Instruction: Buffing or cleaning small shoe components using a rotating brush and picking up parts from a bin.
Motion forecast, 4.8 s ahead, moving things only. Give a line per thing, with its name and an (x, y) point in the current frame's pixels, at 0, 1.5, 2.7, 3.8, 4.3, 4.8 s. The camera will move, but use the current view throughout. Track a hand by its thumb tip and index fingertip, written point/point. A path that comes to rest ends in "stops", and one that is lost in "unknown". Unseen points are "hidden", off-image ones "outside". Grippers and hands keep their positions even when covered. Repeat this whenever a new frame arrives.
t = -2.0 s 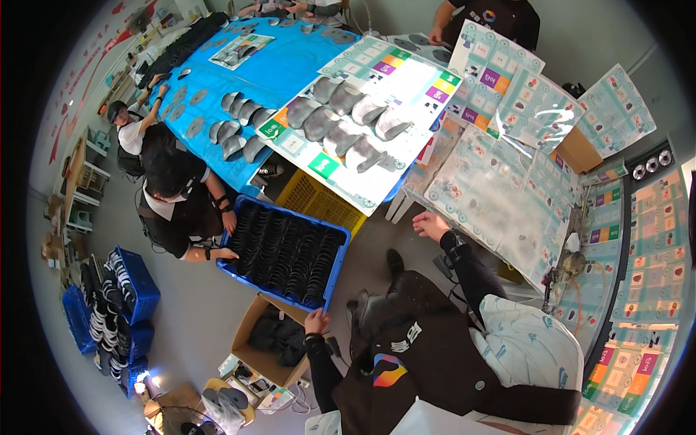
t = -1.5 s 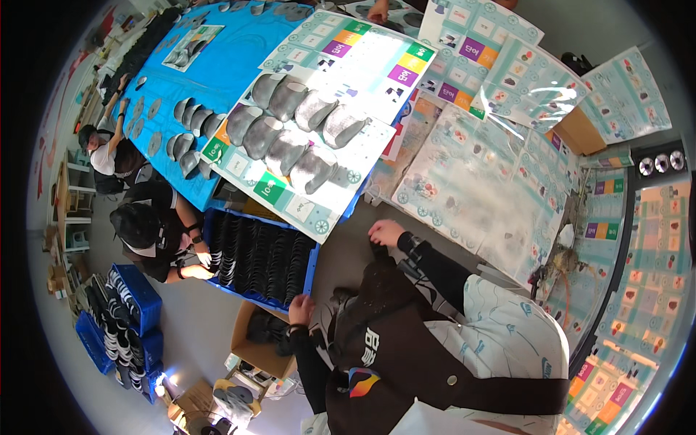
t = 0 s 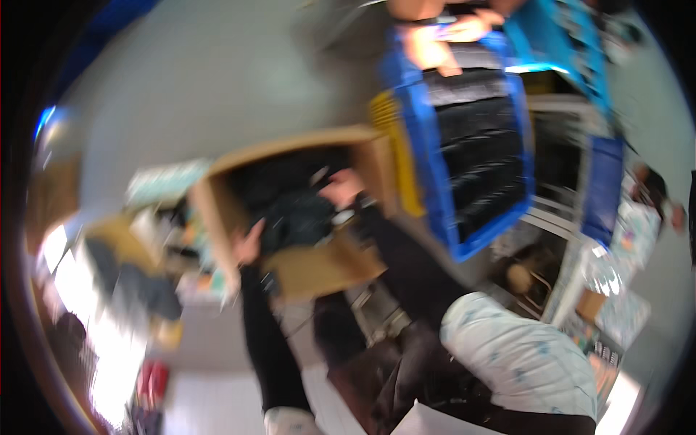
stack of black shoe pieces: hidden (350, 163) (277, 168) (293, 225) (470, 402) (587, 358)
left hand: (241, 234)/(215, 231) (289, 234)/(270, 235) (254, 177)/(243, 181) (275, 267)/(255, 251) (408, 395)/(378, 368) (570, 356)/(580, 320)
right hand: (306, 191)/(311, 184) (467, 155)/(446, 197) (300, 180)/(308, 155) (335, 241)/(325, 213) (481, 364)/(483, 338) (524, 365)/(541, 343)

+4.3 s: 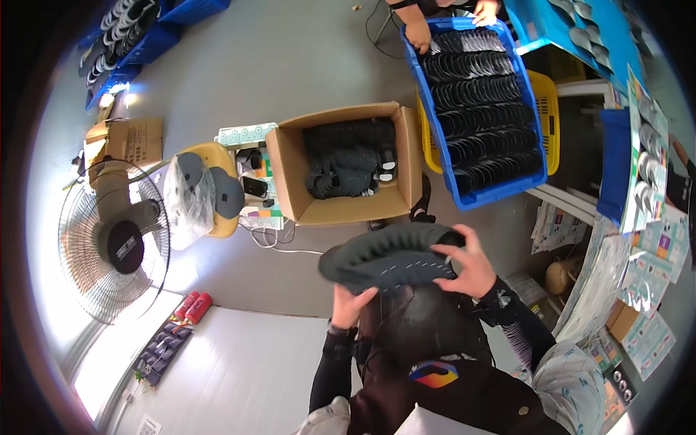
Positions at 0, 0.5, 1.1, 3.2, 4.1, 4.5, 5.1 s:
stack of black shoe pieces: (391, 257) (561, 314) (618, 292) (625, 219) stops
curved black shoe heel piece: hidden hidden hidden (608, 231) (638, 309) (602, 334) (622, 347)
left hand: (376, 287)/(360, 257) (541, 306)/(551, 263) (624, 280)/(632, 263) (581, 216)/(576, 215) (617, 270)/(614, 257) (580, 285)/(579, 270) (597, 306)/(594, 298)
right hand: (442, 276)/(440, 244) (506, 322)/(531, 307) (592, 285)/(596, 281) (614, 238)/(612, 235) (662, 322)/(645, 328) unknown

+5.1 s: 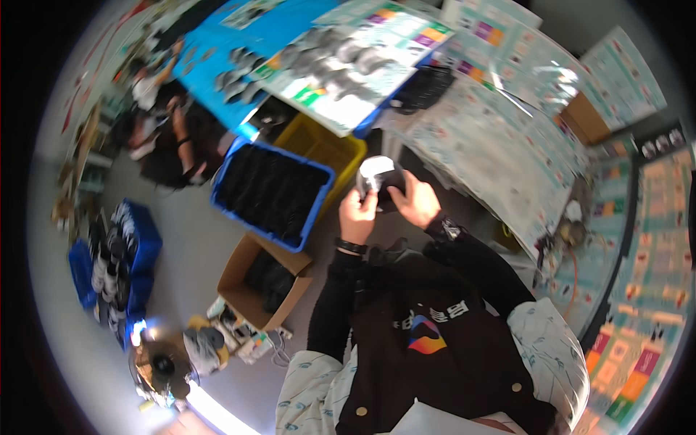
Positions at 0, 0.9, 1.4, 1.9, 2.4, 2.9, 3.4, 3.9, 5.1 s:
curved black shoe heel piece: (381, 181) (532, 200) (529, 204) (528, 205) (534, 205) (529, 205) (534, 205) stops
spray gun with orange hose: hidden (551, 244) (562, 222) (564, 206) (562, 215) (559, 217) (555, 223) (554, 208) (555, 250)
left hand: (376, 191)/(372, 191) (505, 198)/(499, 195) (506, 201)/(501, 197) (502, 200)/(499, 197) (509, 202)/(506, 198) (503, 198)/(501, 196) (509, 200)/(504, 195) (499, 183)/(495, 183) (522, 219)/(513, 184)
right hand: (393, 189)/(404, 172) (532, 258)/(545, 255) (546, 240)/(545, 235) (549, 222)/(545, 218) (550, 229)/(547, 228) (546, 232)/(543, 227) (543, 237)/(539, 233) (541, 218)/(537, 214) (544, 257)/(549, 250)

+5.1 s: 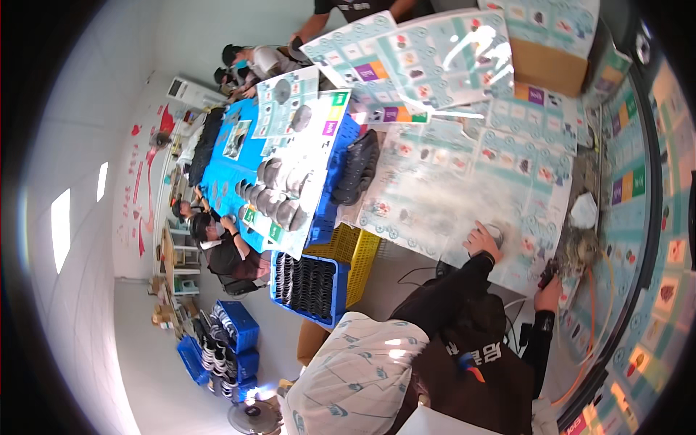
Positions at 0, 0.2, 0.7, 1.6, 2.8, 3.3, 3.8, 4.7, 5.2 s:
curved black shoe heel piece: (492, 235) (461, 224) (303, 231) (254, 221) (251, 227) stops
curved black shoe heel piece: hidden hidden hidden hidden (385, 252) (483, 245) stops
spray gun with orange hose: (548, 272) (536, 274) hidden hidden (535, 280) (535, 280) (535, 272) (505, 245) (502, 259)
left hand: (497, 249)/(470, 218) (474, 240)/(444, 206) (319, 243)/(286, 221) (254, 209)/(238, 226) (397, 254)/(389, 253) (467, 249)/(472, 242) (470, 242)/(467, 234) (473, 237)/(471, 228) (477, 239)/(475, 231)
right hand: (542, 280)/(548, 268) (543, 280)/(552, 264) (507, 246)/(510, 236) (469, 250)/(471, 241) (419, 250)/(426, 235) (483, 274)/(498, 251) (532, 289)/(544, 273) (511, 254)/(510, 249) (511, 268)/(510, 266)

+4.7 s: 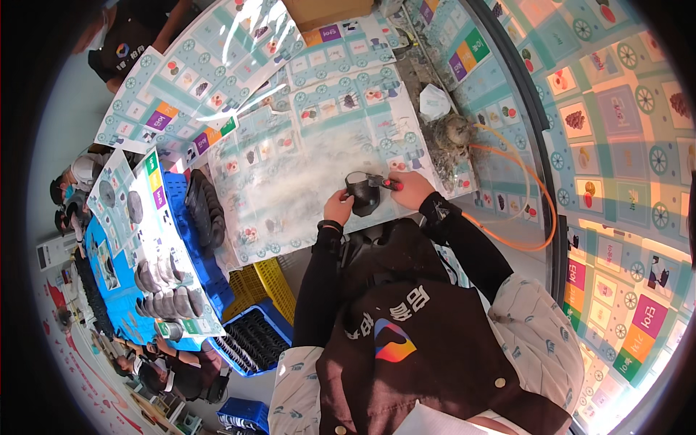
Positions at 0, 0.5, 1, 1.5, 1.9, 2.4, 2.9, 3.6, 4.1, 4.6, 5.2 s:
curved black shoe heel piece: (363, 194) (365, 194) (362, 193) (362, 193) (356, 195) (356, 195) (356, 195) (356, 195) (347, 204) (239, 315) (192, 330)
spray gun with orange hose: (384, 183) (390, 197) (390, 198) (391, 204) (373, 187) (369, 188) (363, 193) (410, 188) (433, 187) stops
left hand: (351, 194)/(344, 187) (356, 194)/(349, 188) (347, 193)/(342, 188) (349, 192)/(342, 187) (335, 199)/(332, 194) (321, 205)/(316, 201) (316, 208)/(313, 204) (356, 184)/(319, 189) (345, 206)/(324, 194) (228, 300)/(216, 306) (185, 319)/(188, 346)
right hand: (395, 187)/(391, 183) (404, 199)/(402, 197) (400, 203)/(396, 197) (402, 206)/(398, 202) (380, 192)/(379, 189) (376, 191)/(372, 189) (372, 196)/(371, 196) (418, 196)/(413, 187) (438, 194)/(440, 176) (415, 189)/(412, 181) (359, 206)/(354, 199)

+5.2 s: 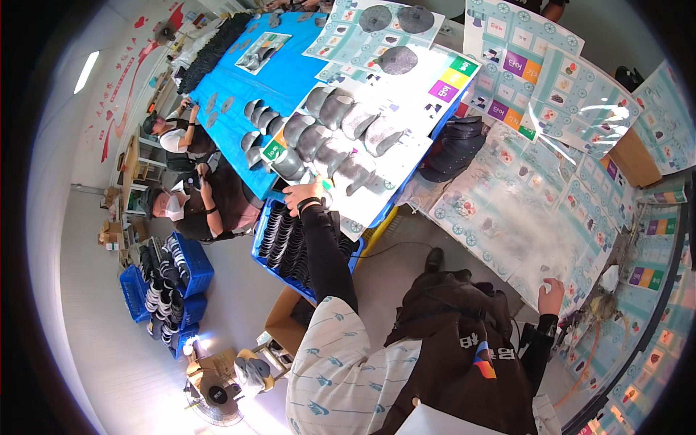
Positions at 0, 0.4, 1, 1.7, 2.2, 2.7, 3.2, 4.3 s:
curved black shoe heel piece: hidden hidden hidden (431, 171) (503, 260) (548, 282) (539, 273) (538, 276)
spray gun with orange hose: (569, 323) (569, 323) (569, 323) (569, 323) (569, 323) (569, 323) (562, 317) (577, 297)
left hand: (320, 174)/(282, 190) (353, 165)/(329, 158) (448, 198)/(441, 180) (432, 177)/(432, 169) (500, 245)/(498, 239) (542, 282)/(542, 278) (537, 270)/(534, 263) (539, 266)/(535, 260)
right hand: (544, 287)/(546, 280) (542, 281)/(545, 275) (538, 325)/(543, 321) (538, 308)/(541, 303) (532, 283)/(541, 270) (550, 308)/(558, 297) (551, 327)/(567, 318) (574, 304)/(572, 302)

